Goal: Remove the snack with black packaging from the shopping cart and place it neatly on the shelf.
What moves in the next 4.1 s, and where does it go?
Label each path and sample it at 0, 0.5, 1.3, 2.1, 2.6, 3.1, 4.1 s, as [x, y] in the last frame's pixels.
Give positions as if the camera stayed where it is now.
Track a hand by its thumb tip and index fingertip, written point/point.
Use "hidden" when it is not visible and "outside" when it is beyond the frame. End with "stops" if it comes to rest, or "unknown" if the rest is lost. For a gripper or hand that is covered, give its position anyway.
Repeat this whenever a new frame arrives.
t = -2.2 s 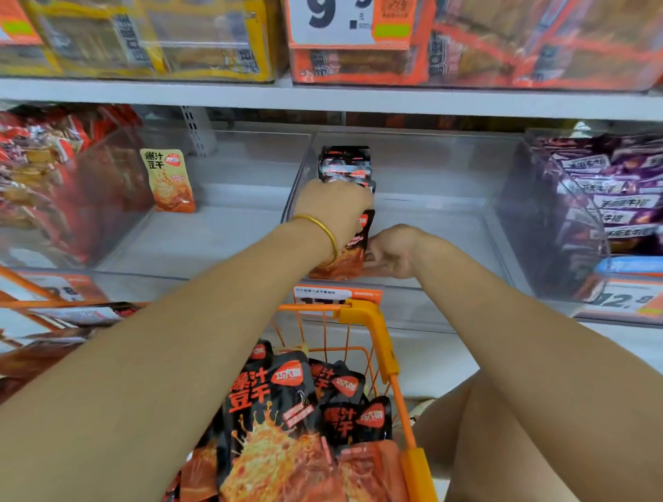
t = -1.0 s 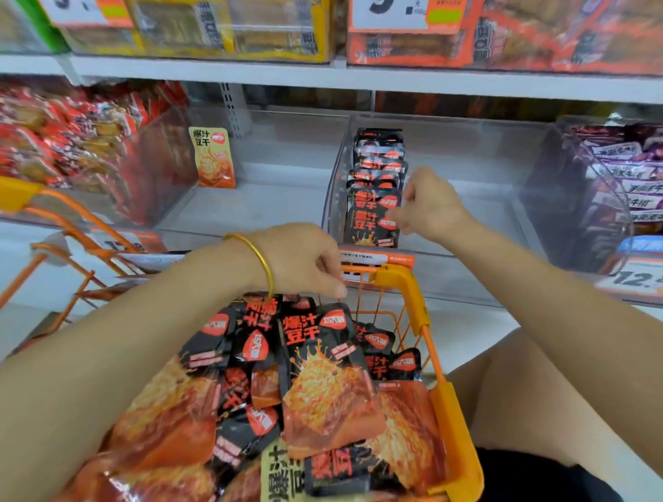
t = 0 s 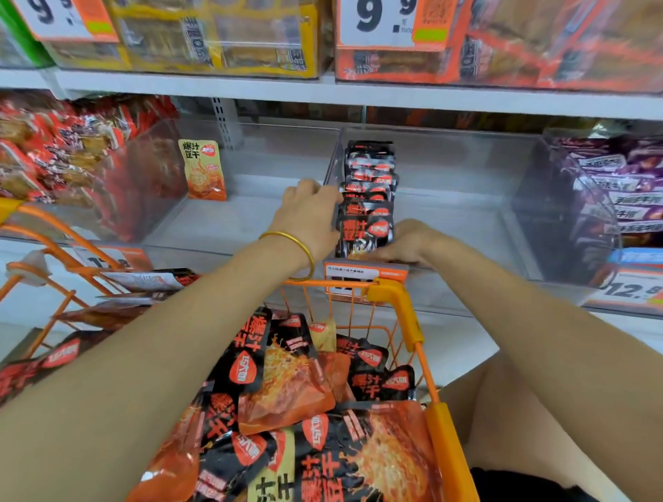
black dried tofu packet: [240, 360] [240, 360] [240, 360] [242, 355] [283, 282] [382, 226] [364, 229]
left hand: [332, 227]/[338, 191] [322, 229]/[336, 198] [328, 234]/[347, 227] [268, 316]/[270, 304] [290, 222]/[283, 217] [337, 222]/[339, 193] [317, 225]/[333, 207]
right hand: [359, 253]/[371, 250] [358, 255]/[370, 246] [358, 256]/[367, 255] [298, 264]/[313, 274] [306, 277]/[302, 271] [389, 223]/[396, 225] [360, 259]/[370, 242]

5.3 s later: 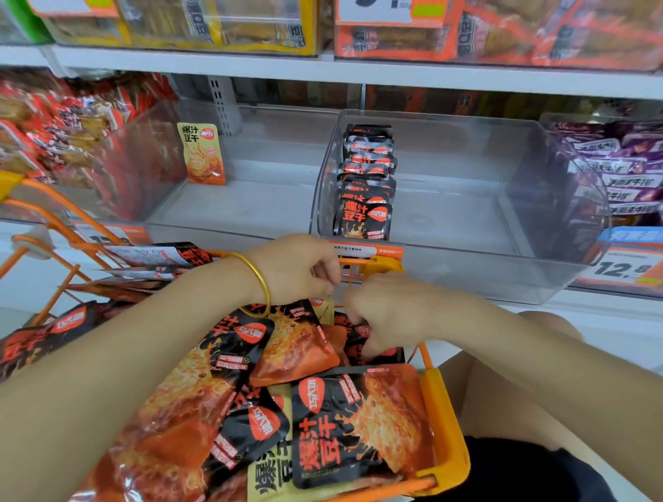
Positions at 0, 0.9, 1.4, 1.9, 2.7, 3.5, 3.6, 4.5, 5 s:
black dried tofu packet: [357, 340] [370, 219] [360, 218] [357, 215] hidden hidden hidden hidden hidden
black dried tofu packet: [293, 343] [293, 343] [293, 343] [293, 343] [386, 210] [357, 221] [357, 221] hidden hidden
black dried tofu packet: hidden hidden hidden hidden hidden hidden hidden [374, 214] [375, 178]
left hand: [332, 286]/[340, 281] [341, 192]/[334, 183] [324, 217]/[337, 205] [317, 245]/[327, 245] [326, 202]/[324, 191] [282, 300]/[279, 273] [277, 290]/[278, 282] [333, 225]/[350, 222] [342, 165]/[333, 130]
right hand: [358, 351]/[366, 326] [382, 203]/[387, 187] [360, 224]/[369, 208] [342, 243]/[361, 245] [392, 210]/[387, 200] [382, 202]/[391, 197] [374, 203]/[374, 198] [391, 206]/[372, 191] [397, 192]/[427, 151]

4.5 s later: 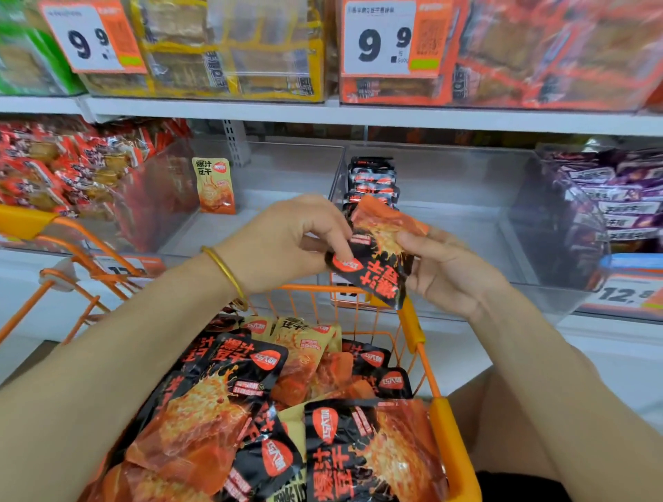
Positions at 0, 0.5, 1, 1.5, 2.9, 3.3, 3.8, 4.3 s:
black dried tofu packet: [379, 249] [380, 213] [374, 240] [375, 249] [378, 248] [371, 250] stops
black dried tofu packet: [375, 453] [375, 453] [375, 453] [375, 453] [375, 453] [375, 453] [375, 453] [366, 423]
left hand: [341, 258]/[356, 256] [348, 200]/[340, 169] [361, 209]/[377, 203] [362, 239]/[358, 203] [354, 242]/[351, 209] [342, 231]/[342, 199] [338, 322]/[343, 317] [345, 326]/[339, 337]
right hand: [395, 239]/[377, 223] [400, 224]/[428, 185] [384, 255]/[399, 258] [393, 245]/[383, 244] [396, 243]/[383, 241] [418, 242]/[415, 228] [368, 333]/[363, 329] [367, 419]/[383, 384]

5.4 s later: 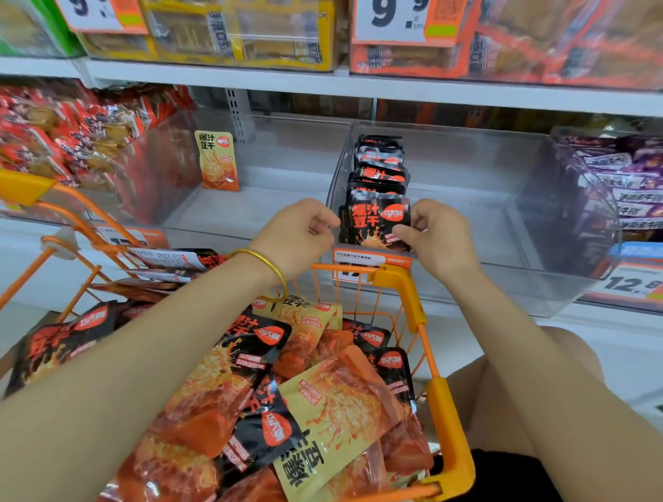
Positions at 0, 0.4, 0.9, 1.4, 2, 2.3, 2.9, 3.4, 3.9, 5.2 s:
black dried tofu packet: [375, 226] [367, 228] [361, 232] [361, 232] hidden hidden hidden hidden hidden hidden
black dried tofu packet: [223, 378] [223, 378] [220, 376] [260, 347] [377, 215] [374, 230] [369, 234] [369, 234] hidden hidden
black dried tofu packet: [176, 259] [176, 259] [176, 259] [176, 259] [176, 259] [176, 259] [176, 259] [165, 265] [336, 251] [380, 231]
left hand: [328, 230]/[340, 218] [315, 240]/[329, 235] [285, 322]/[295, 318] [305, 290]/[306, 282] [355, 182]/[364, 176] [354, 204]/[364, 200] [210, 218]/[231, 211] [178, 235]/[195, 219] [342, 234]/[360, 205] [360, 207]/[360, 198]
right hand: [396, 224]/[413, 230] [387, 233]/[403, 245] [323, 277]/[333, 275] [292, 320]/[300, 329] [388, 224]/[394, 216] [389, 218]/[399, 224] [265, 276]/[262, 273] [213, 246]/[220, 243] [342, 235]/[324, 195] [389, 228]/[413, 241]

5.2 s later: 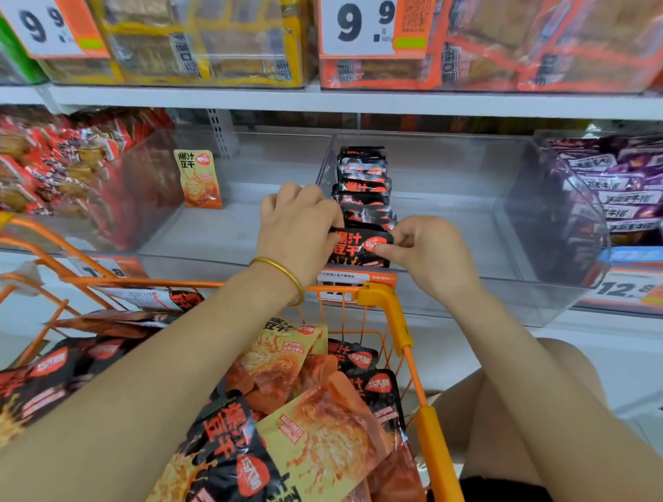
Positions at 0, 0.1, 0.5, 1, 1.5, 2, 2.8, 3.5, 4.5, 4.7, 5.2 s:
black dried tofu packet: [360, 249] [359, 253] [337, 253] [337, 253] hidden hidden hidden hidden hidden hidden hidden
black dried tofu packet: [150, 299] [150, 299] [150, 299] [146, 308] [284, 263] [369, 214] [360, 245] [355, 250] [362, 245] stops
left hand: [340, 225]/[340, 215] [335, 240]/[332, 227] [274, 220]/[283, 206] [139, 268]/[156, 259] [279, 289]/[289, 228] [359, 233]/[363, 202] [348, 229]/[343, 213] [337, 244]/[338, 226] [354, 223]/[338, 188] stops
right hand: [372, 244]/[397, 257] [371, 252]/[399, 261] [335, 234]/[349, 228] [182, 295]/[195, 282] [319, 210]/[317, 237] [396, 208]/[398, 209] [368, 234]/[380, 239] [390, 215]/[405, 228] [408, 193]/[376, 216] [420, 194]/[387, 226] [386, 187]/[357, 226]

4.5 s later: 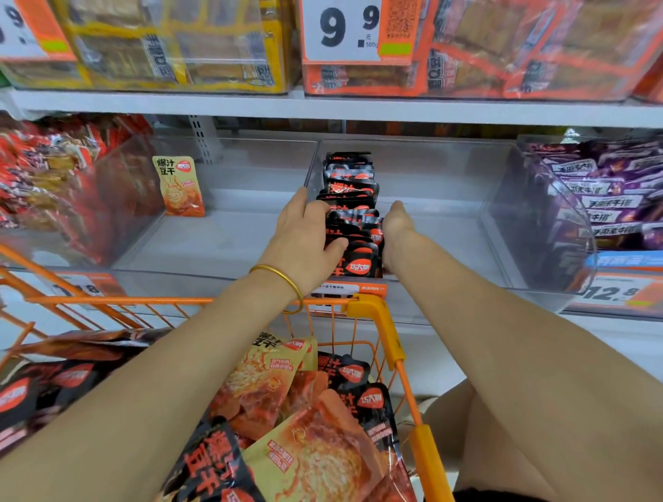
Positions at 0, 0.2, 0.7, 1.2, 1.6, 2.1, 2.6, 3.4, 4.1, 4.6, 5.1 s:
black dried tofu packet: hidden hidden hidden [340, 189] [340, 190] [408, 202] [409, 214] [404, 206] [398, 206] [390, 199] [413, 198]
left hand: [342, 233]/[325, 197] [342, 233]/[325, 199] [339, 235]/[323, 198] [342, 227]/[329, 198] [358, 226]/[364, 204] [339, 215]/[359, 212] [331, 218]/[352, 209] [335, 203]/[341, 215] [315, 203]/[319, 212] [374, 216]/[366, 206] [372, 215]/[356, 202]
right hand: [396, 200]/[364, 223] [408, 201]/[375, 233] [374, 194]/[345, 234] [370, 179]/[351, 196] [361, 186]/[361, 181] [437, 203]/[427, 198] [444, 198]/[442, 193] [416, 210]/[430, 206] [423, 208]/[422, 202] [404, 205]/[404, 199] [436, 183]/[435, 176]

